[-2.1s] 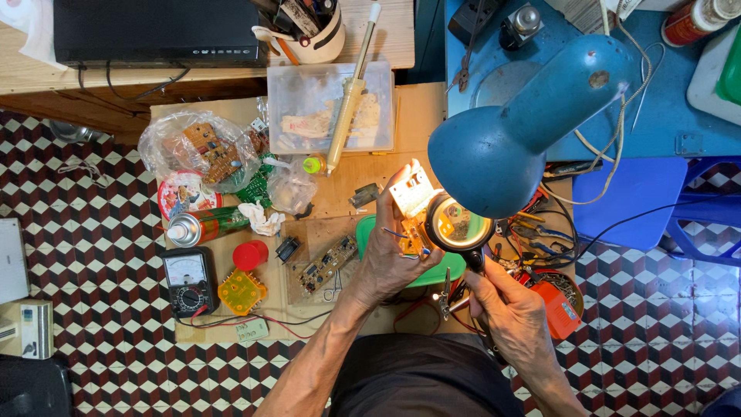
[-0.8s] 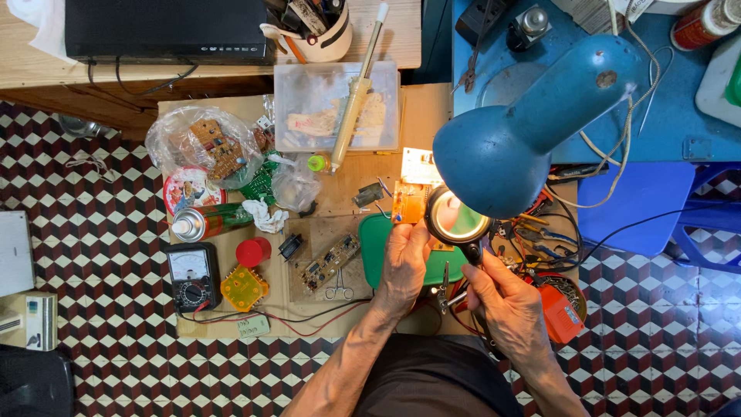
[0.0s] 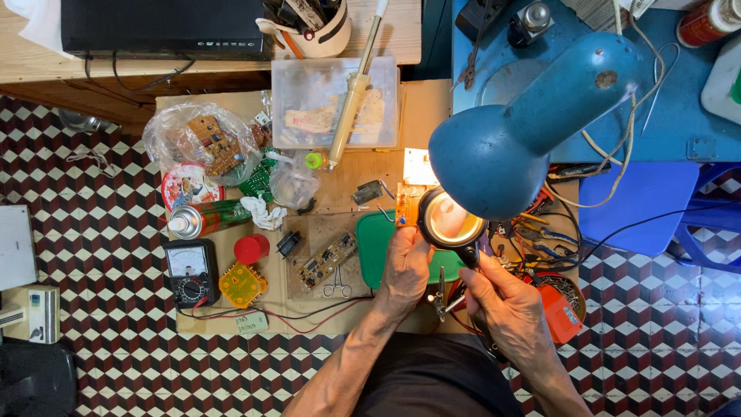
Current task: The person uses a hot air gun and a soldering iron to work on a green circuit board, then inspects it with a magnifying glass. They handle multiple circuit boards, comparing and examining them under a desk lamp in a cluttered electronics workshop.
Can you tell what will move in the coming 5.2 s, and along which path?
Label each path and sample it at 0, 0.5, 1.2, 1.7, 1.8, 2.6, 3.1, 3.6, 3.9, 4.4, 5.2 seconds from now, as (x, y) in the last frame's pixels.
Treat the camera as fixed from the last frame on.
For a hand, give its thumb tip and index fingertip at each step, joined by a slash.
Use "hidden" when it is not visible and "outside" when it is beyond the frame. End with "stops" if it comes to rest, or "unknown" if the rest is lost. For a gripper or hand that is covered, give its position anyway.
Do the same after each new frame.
left hand: (432, 228)/(429, 253) (434, 231)/(431, 257) (433, 229)/(437, 255) (435, 226)/(450, 243) (438, 224)/(452, 241) (435, 225)/(449, 242) (435, 225)/(444, 247) (431, 228)/(443, 246) (432, 231)/(441, 245) (432, 230)/(440, 248) (431, 228)/(441, 240)
right hand: (466, 277)/(459, 259) (465, 276)/(458, 260) (467, 279)/(462, 259) (466, 278)/(462, 257) (465, 278)/(462, 256) (466, 278)/(461, 255) (467, 277)/(461, 259) (466, 276)/(460, 268) (467, 277)/(462, 270) (469, 277)/(463, 267) (467, 274)/(462, 275)

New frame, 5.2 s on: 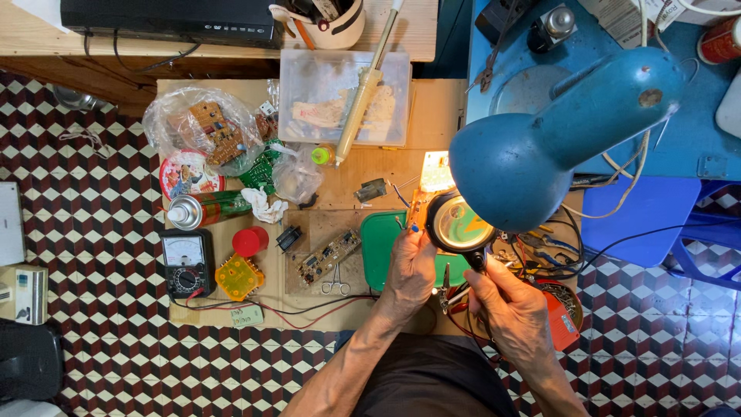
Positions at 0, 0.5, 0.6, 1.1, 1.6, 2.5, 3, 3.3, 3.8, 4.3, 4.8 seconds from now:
black-handled magnifying glass: (461, 224) (457, 221) (456, 221) (453, 218) (451, 217) (450, 217) (451, 216) (474, 219) (503, 218) (489, 199) (518, 227)
orange circuit board with raised pale section: (430, 191) (426, 191) (426, 191) (422, 188) (421, 187) (422, 187) (423, 188) (410, 195) (356, 242) (384, 255) (385, 256)
left hand: (438, 231)/(447, 243) (438, 228)/(446, 246) (437, 228)/(445, 246) (436, 226)/(436, 253) (434, 226)/(433, 250) (438, 221)/(442, 250) (435, 225)/(442, 242) (416, 226)/(426, 225) (360, 268)/(370, 255) (385, 279)/(383, 289) (433, 255)/(423, 211)
right hand: (471, 278)/(466, 279) (468, 277)/(466, 257) (468, 277)/(467, 251) (466, 275)/(465, 246) (464, 274)/(463, 247) (464, 273)/(461, 245) (465, 273)/(462, 245) (483, 273)/(477, 254) (496, 265)/(499, 268) (495, 244)/(494, 244) (517, 281)/(510, 275)

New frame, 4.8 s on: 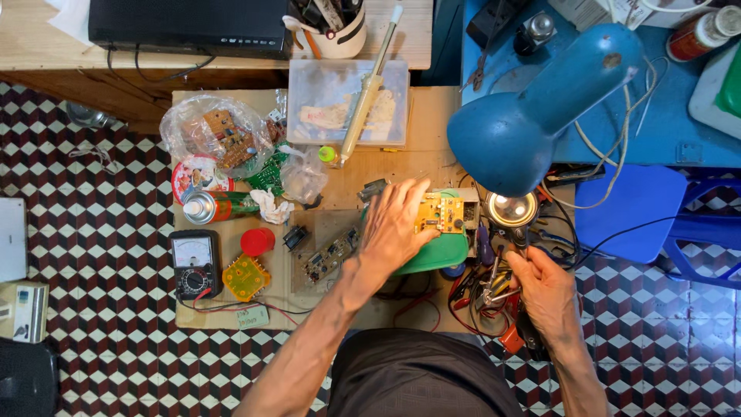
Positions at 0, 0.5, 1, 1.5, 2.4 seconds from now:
black-handled magnifying glass: (511, 207) (520, 219) (523, 201) (518, 201) (500, 192)
yellow-orange circuit board with raised section: (439, 214) (452, 208) (476, 236) (482, 238) (477, 234)
left hand: (432, 234)/(422, 192) (444, 216)/(432, 206) (473, 248)/(466, 224) (485, 256)/(482, 235) (493, 271)/(452, 192)
right hand: (512, 257)/(505, 254) (519, 272)/(510, 273) (511, 256)/(504, 257) (505, 255)/(501, 256) (502, 242)/(492, 247)

